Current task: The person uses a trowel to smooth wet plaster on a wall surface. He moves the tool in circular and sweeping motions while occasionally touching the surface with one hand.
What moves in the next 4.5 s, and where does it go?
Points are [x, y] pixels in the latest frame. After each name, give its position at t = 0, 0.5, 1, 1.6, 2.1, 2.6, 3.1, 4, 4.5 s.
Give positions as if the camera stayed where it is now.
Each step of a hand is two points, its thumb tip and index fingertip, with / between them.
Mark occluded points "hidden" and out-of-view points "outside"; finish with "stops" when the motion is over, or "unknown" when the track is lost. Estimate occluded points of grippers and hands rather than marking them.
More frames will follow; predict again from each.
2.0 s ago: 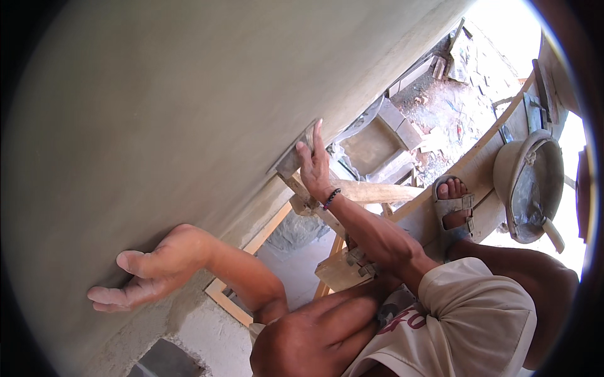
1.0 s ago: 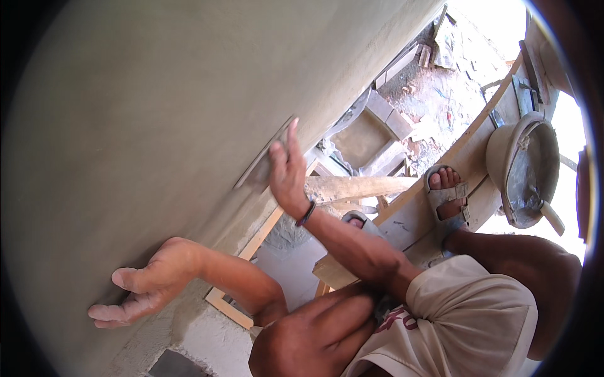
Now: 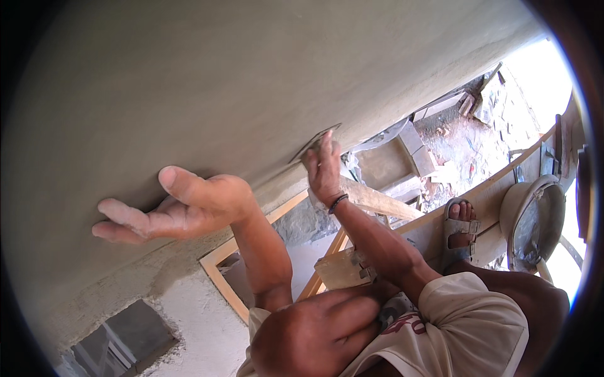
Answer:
rectangular plastering trowel: [314, 146] [274, 169] [278, 177] [265, 179] [273, 177] [311, 152] [391, 92] [288, 170] [274, 170]
left hand: [164, 166]/[100, 199] [185, 176]/[104, 204] [187, 168]/[110, 198] [192, 160]/[119, 187] [203, 152]/[126, 178] [213, 176]/[145, 192] [245, 210]/[214, 207] [260, 203]/[232, 199] [224, 230]/[191, 229]
right hand: [309, 153]/[326, 126] [274, 175]/[300, 147] [289, 162]/[298, 159] [281, 162]/[289, 160] [283, 165]/[287, 161] [323, 141]/[320, 135] [389, 89]/[422, 64] [282, 182]/[296, 154] [272, 185]/[281, 151]

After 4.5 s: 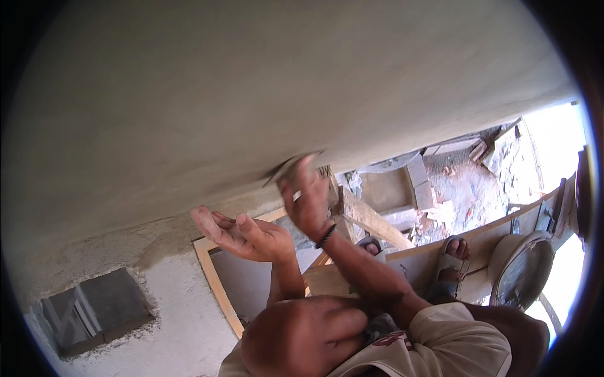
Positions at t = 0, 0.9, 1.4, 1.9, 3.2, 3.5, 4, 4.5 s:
rectangular plastering trowel: [293, 171] [280, 173] [274, 184] [268, 178] [314, 148] [269, 168] [308, 157] [272, 175]
left hand: [237, 218]/[201, 210] [210, 236]/[172, 233] [209, 251]/[167, 246] [235, 234]/[194, 227] [336, 153]/[316, 148] [297, 165]/[262, 163] [329, 153]/[295, 149] [292, 162]/[257, 165]
right hand: [287, 185]/[306, 154] [267, 189]/[295, 157] [270, 200]/[278, 170] [263, 194]/[269, 165] [377, 149]/[376, 105] [388, 161]/[391, 110] [390, 141]/[389, 102] [458, 159]/[467, 106]

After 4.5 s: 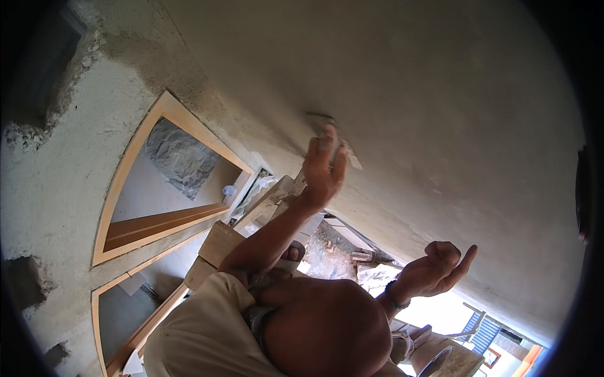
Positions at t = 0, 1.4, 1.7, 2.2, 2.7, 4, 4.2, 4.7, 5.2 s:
rectangular plastering trowel: [334, 140] [379, 134] [374, 111] [406, 105] [365, 146] [303, 135] [336, 159] [337, 160] [340, 164]
left hand: [352, 151]/[346, 126] [377, 149]/[388, 124] [377, 139]/[393, 108] [390, 131]/[411, 104] [366, 158]/[362, 136] [309, 136]/[290, 121] [335, 152]/[315, 138] [340, 157]/[323, 142] [342, 165]/[325, 147]
right hand: [457, 257]/[471, 243] [461, 255]/[457, 245] [455, 246]/[458, 231] [445, 234]/[451, 220] [445, 238]/[452, 225] [445, 233]/[453, 222] [437, 230]/[446, 219] [433, 225]/[442, 212] [424, 216]/[432, 202]

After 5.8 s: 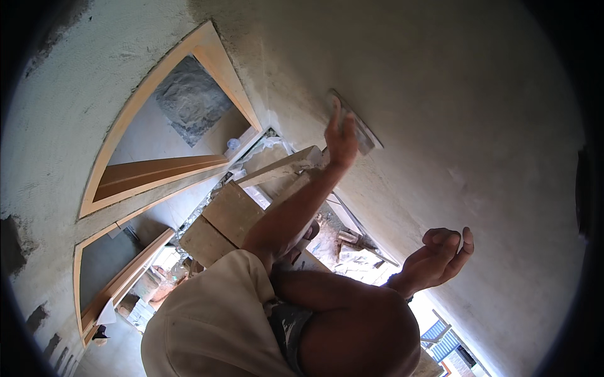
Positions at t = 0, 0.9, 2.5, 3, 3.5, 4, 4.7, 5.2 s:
rectangular plastering trowel: [356, 123] [367, 161] [359, 90] [347, 99] [342, 87] [335, 95] [385, 110] [375, 103]
left hand: [354, 120]/[340, 106] [370, 151]/[353, 132] [366, 93]/[353, 64] [339, 88]/[325, 69] [332, 79]/[318, 64] [327, 84]/[313, 74] [394, 124]/[400, 101] [389, 114]/[387, 85]
right hand: [456, 237]/[463, 225] [444, 222]/[452, 210] [455, 237]/[460, 227] [449, 230]/[456, 220] [441, 225]/[445, 215] [442, 223]/[444, 214] [447, 231]/[448, 222] [449, 234]/[451, 226]

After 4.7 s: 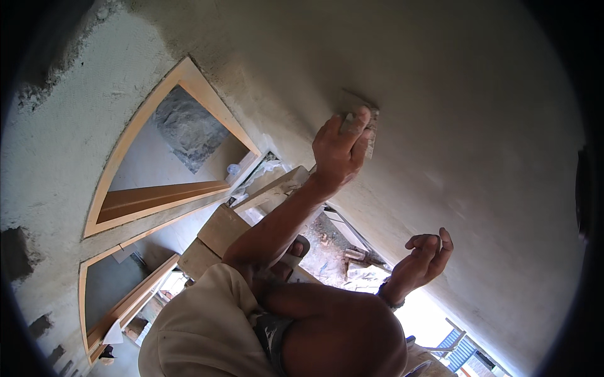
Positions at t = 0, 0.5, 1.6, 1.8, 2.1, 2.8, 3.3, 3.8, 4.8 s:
rectangular plastering trowel: [359, 123] [345, 117] [334, 103] [358, 66] [368, 89] [316, 47] [345, 64] [305, 29] [292, 109]
left hand: [370, 135]/[371, 111] [362, 126]/[354, 98] [347, 102]/[327, 71] [369, 76]/[357, 36] [370, 93]/[365, 53] [325, 28]/outside [351, 67]/[345, 35] [312, 10]/outside [280, 97]/[272, 92]
right hand: [436, 237]/[438, 228] [439, 240]/[442, 232] [427, 234]/[432, 224] [426, 230]/[428, 220] [422, 230]/[426, 218] [427, 227]/[430, 216] [427, 226]/[431, 215] [432, 230]/[437, 219] [403, 218]/[406, 211]

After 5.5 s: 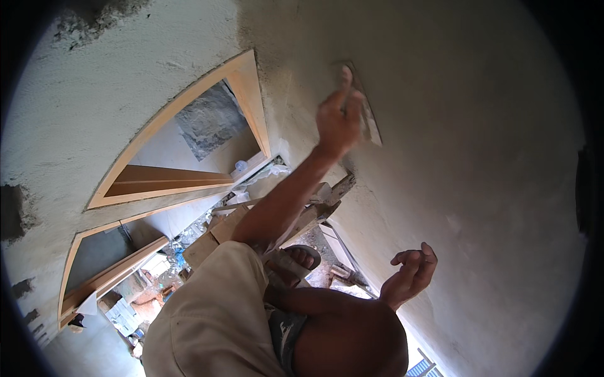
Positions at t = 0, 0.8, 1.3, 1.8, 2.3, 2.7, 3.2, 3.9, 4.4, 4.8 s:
rectangular plastering trowel: [359, 106] [341, 101] [336, 93] [386, 73] [419, 61] [449, 77] [450, 46] [390, 5] [422, 28] outside
left hand: [358, 99]/[336, 77] [342, 83]/[326, 68] [329, 65]/[313, 53] [397, 58]/[373, 22] [429, 66]/[423, 23] [460, 87]/[449, 38] [467, 50]/outside outside outside outside
right hand: [416, 252]/[420, 244] [407, 251]/[408, 244] [405, 251]/[407, 244] [406, 251]/[407, 243] [410, 252]/[410, 245] [410, 256]/[412, 249] [419, 255]/[418, 246] [409, 244]/[409, 236] [399, 239]/[400, 231] [394, 236]/[395, 227]

